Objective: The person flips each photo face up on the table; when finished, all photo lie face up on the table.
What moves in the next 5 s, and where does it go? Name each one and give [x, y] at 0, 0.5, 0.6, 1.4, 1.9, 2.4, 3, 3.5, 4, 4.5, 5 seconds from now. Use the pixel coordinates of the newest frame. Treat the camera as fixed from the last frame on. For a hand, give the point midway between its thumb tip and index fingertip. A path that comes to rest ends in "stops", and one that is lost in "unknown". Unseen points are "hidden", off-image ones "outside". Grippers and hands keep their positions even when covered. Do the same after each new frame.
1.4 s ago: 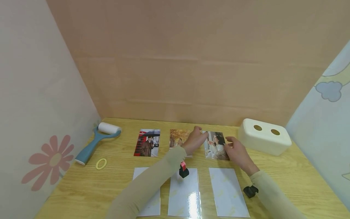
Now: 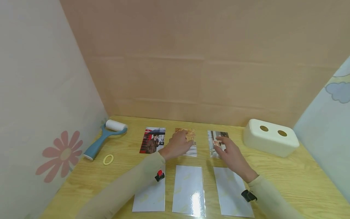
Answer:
left hand: [193, 137] [187, 141] [186, 143] [170, 145] [162, 148] [154, 154] [147, 160] [145, 163] [144, 167] stops
right hand: [219, 143] [211, 147] [210, 148] [201, 157] [192, 165] [186, 172] [176, 182] [170, 192] [167, 197] stops

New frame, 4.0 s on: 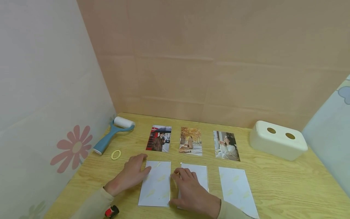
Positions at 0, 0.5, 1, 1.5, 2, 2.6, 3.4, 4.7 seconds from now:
photo of man holding a record: [156, 182] [156, 182] [156, 182] [155, 183] [156, 181] [161, 179] [166, 177] [172, 173]
left hand: [150, 163] [150, 165] [150, 165] [150, 162] [150, 156] [154, 153] [161, 159] [156, 157]
right hand: [171, 193] [171, 195] [170, 196] [170, 196] [169, 194] [168, 176] [172, 167] [183, 156]

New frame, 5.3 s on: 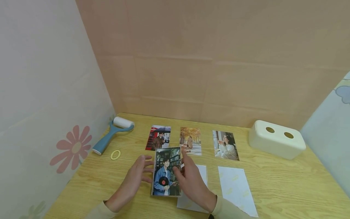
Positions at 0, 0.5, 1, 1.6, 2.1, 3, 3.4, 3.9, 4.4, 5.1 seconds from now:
photo of man holding a record: [167, 172] [158, 176] [152, 178] stops
left hand: [149, 157] [145, 159] [142, 160] [140, 160] [139, 160] [158, 159] [167, 160] [175, 160] [180, 158] [185, 157]
right hand: [179, 157] [174, 167] [169, 171] [166, 172] [165, 173] [172, 169] [180, 174] [193, 182] [202, 188] [208, 199]

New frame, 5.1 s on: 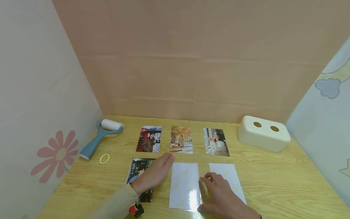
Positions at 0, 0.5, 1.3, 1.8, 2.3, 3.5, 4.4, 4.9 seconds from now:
photo of woman by the sea: [184, 186] [184, 186] [184, 184] [184, 183] [185, 183] [189, 180] [192, 177] [191, 175]
right hand: [201, 197] [202, 197] [200, 197] [201, 196] [199, 196] [192, 174] [197, 168] [202, 163]

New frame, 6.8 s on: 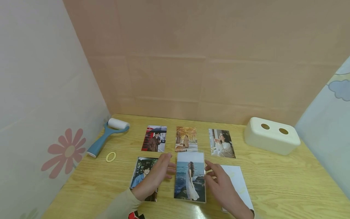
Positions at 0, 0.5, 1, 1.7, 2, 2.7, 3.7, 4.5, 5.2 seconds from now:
left hand: [174, 156] [172, 157] [173, 158] [172, 158] [173, 158] [183, 162] [200, 169] [212, 170] [221, 171]
right hand: [208, 169] [206, 171] [205, 171] [206, 172] [207, 172] [214, 176] [228, 185] [240, 195] [250, 202]

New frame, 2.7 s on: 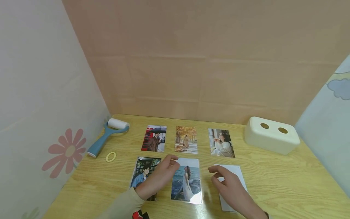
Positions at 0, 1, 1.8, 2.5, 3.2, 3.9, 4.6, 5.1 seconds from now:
left hand: [182, 161] [199, 169] [211, 169] [220, 171] [223, 170] [224, 169] [225, 166] [225, 163]
right hand: [213, 176] [227, 185] [240, 195] [250, 201] stops

